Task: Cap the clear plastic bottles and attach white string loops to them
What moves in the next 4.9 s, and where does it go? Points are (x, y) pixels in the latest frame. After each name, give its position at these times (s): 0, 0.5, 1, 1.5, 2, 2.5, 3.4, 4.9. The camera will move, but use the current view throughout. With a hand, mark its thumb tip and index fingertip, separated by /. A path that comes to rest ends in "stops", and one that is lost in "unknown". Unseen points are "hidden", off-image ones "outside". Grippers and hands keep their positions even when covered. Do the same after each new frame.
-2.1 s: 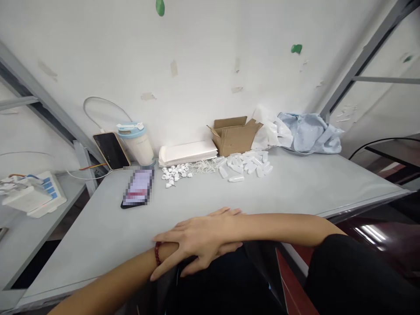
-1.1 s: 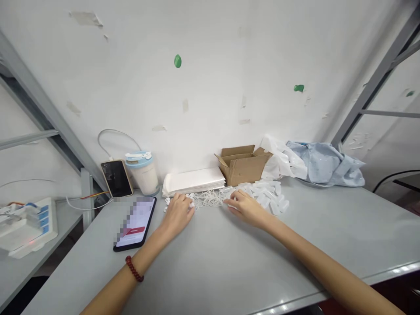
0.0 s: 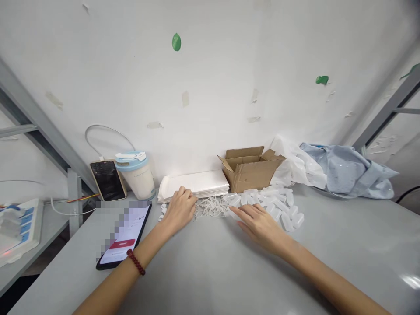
small clear plastic bottle: hidden hidden hidden (231, 224) (229, 228) (207, 239) (209, 239) (215, 249)
white string loop with cap: hidden hidden hidden (197, 192) (193, 203) (191, 239) (197, 246) (197, 237)
left hand: (194, 203)/(198, 204) (195, 197)/(194, 204) (194, 198)/(192, 204) (197, 190)/(197, 195) (197, 205)/(193, 206) (201, 241)/(198, 238) (203, 244)/(201, 241) (210, 252)/(210, 256)
right hand: (241, 218)/(231, 208) (246, 216)/(235, 209) (241, 219)/(234, 214) (235, 230)/(229, 224) (233, 238)/(227, 228) (209, 253)/(203, 239) (214, 254)/(206, 237) (213, 258)/(212, 247)

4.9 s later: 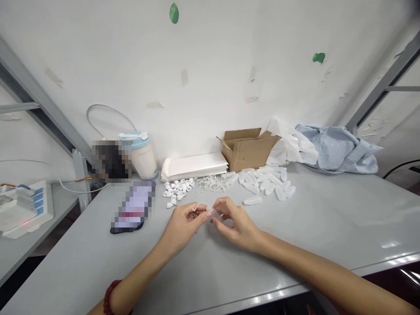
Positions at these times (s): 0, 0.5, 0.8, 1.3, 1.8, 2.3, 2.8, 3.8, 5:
small clear plastic bottle: (215, 215) (214, 210) (213, 207) (194, 223) (174, 229) stops
small clear plastic bottle: (252, 201) (252, 201) (252, 201) (252, 201) hidden hidden hidden (251, 201) (231, 199)
white string loop with cap: (199, 207) (205, 205) (207, 198) (192, 200) (176, 210) stops
left hand: (212, 212)/(212, 218) (210, 210)/(209, 213) (211, 216)/(211, 200) (194, 231)/(196, 211) (176, 240)/(178, 220) (175, 241)/(179, 219) (173, 242)/(178, 220) (196, 182)/(197, 182) (194, 178)/(192, 183)
right hand: (214, 219)/(213, 209) (215, 217)/(209, 205) (216, 208)/(211, 202) (211, 227)/(205, 216) (235, 196)/(227, 194) (239, 193)/(231, 191) (241, 191)/(232, 190) (266, 205)/(246, 199) (235, 204)/(227, 199)

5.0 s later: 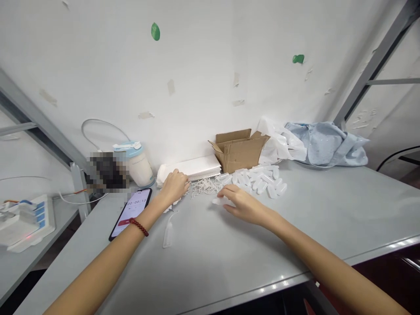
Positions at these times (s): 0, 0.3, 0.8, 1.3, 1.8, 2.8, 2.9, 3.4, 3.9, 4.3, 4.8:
small clear plastic bottle: (221, 201) (217, 204) (216, 203) (207, 214) (206, 214) (206, 216) (204, 217) (208, 214) (200, 222) (177, 232) (176, 234)
white string loop with cap: hidden hidden (191, 194) (196, 218) (200, 219) (199, 219) (199, 218) (207, 202) (202, 204) (182, 211) (181, 215)
left hand: (188, 182)/(186, 187) (189, 182)/(189, 186) (197, 189)/(195, 192) (201, 209)/(202, 210) (203, 210)/(203, 212) (204, 213)/(206, 213) (205, 213)/(204, 217) (206, 220)/(206, 208) (203, 231)/(204, 212) (180, 241)/(181, 221) (178, 245)/(181, 223)
right hand: (227, 205)/(219, 201) (222, 209)/(214, 203) (219, 208)/(215, 201) (209, 219)/(205, 213) (210, 220)/(203, 212) (211, 220)/(199, 211) (210, 221)/(200, 211) (207, 211)/(204, 213) (204, 220)/(199, 222) (207, 218)/(206, 227) (206, 223)/(205, 231)

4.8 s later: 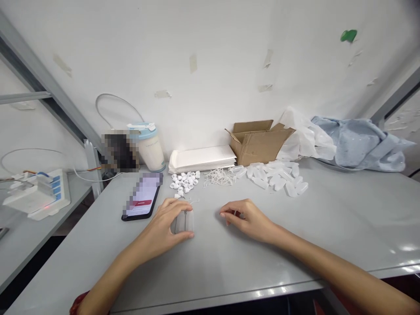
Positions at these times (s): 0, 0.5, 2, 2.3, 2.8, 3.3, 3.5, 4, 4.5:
white string loop with cap: hidden hidden hidden hidden hidden hidden hidden (216, 165) (209, 188)
left hand: (191, 232)/(195, 211) (183, 232)/(187, 205) (194, 225)/(197, 202) (202, 189)/(205, 186) (216, 177)/(215, 179) (218, 167)/(219, 167) (218, 167)/(219, 172) (219, 162)/(217, 165) (209, 188)/(206, 187)
right hand: (222, 214)/(220, 221) (221, 215)/(220, 224) (223, 218)/(220, 225) (225, 209)/(223, 216) (244, 182)/(235, 176) (247, 182)/(235, 175) (248, 182)/(236, 175) (247, 182)/(238, 178) (245, 184)/(236, 181)

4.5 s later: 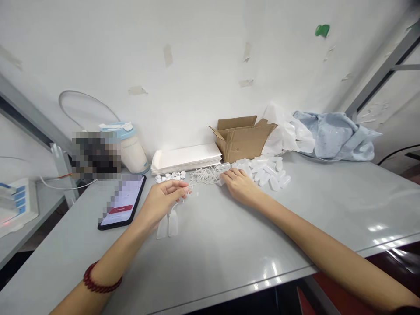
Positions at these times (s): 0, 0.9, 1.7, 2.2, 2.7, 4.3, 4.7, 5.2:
small clear plastic bottle: (222, 179) (214, 199) (208, 209) (206, 208) (205, 208) (202, 207) (202, 217) (181, 221)
white string loop with cap: (191, 188) (199, 202) (215, 201) (216, 203) (213, 200) (202, 198) (194, 200) (185, 202)
left hand: (191, 188)/(189, 187) (201, 198)/(200, 199) (207, 203)/(207, 205) (205, 202)/(208, 203) (206, 207)/(208, 207) (180, 261)/(191, 244) (199, 228)/(204, 209) (180, 229)/(183, 210)
right hand: (231, 181)/(222, 179) (213, 203)/(211, 200) (204, 217)/(208, 215) (204, 217)/(206, 215) (203, 216)/(204, 214) (203, 214)/(203, 212) (199, 218)/(198, 217) (204, 208)/(201, 207)

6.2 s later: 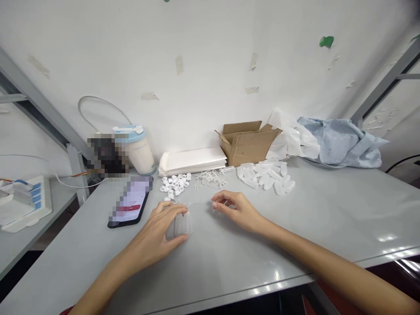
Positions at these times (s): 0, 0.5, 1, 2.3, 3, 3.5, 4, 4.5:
small clear plastic bottle: hidden hidden hidden (231, 172) (227, 178) (208, 198) stops
left hand: (183, 234)/(188, 214) (198, 209)/(201, 199) (224, 188)/(217, 187) (189, 190)/(190, 189) (196, 197)/(193, 199) (199, 200)/(197, 199) (200, 203)/(203, 201) (200, 203)/(206, 199)
right hand: (214, 204)/(212, 203) (223, 194)/(219, 194) (238, 179)/(230, 176) (239, 175)/(230, 172) (226, 182)/(221, 174) (213, 206)/(202, 195) (213, 206)/(201, 196) (213, 207)/(201, 193)

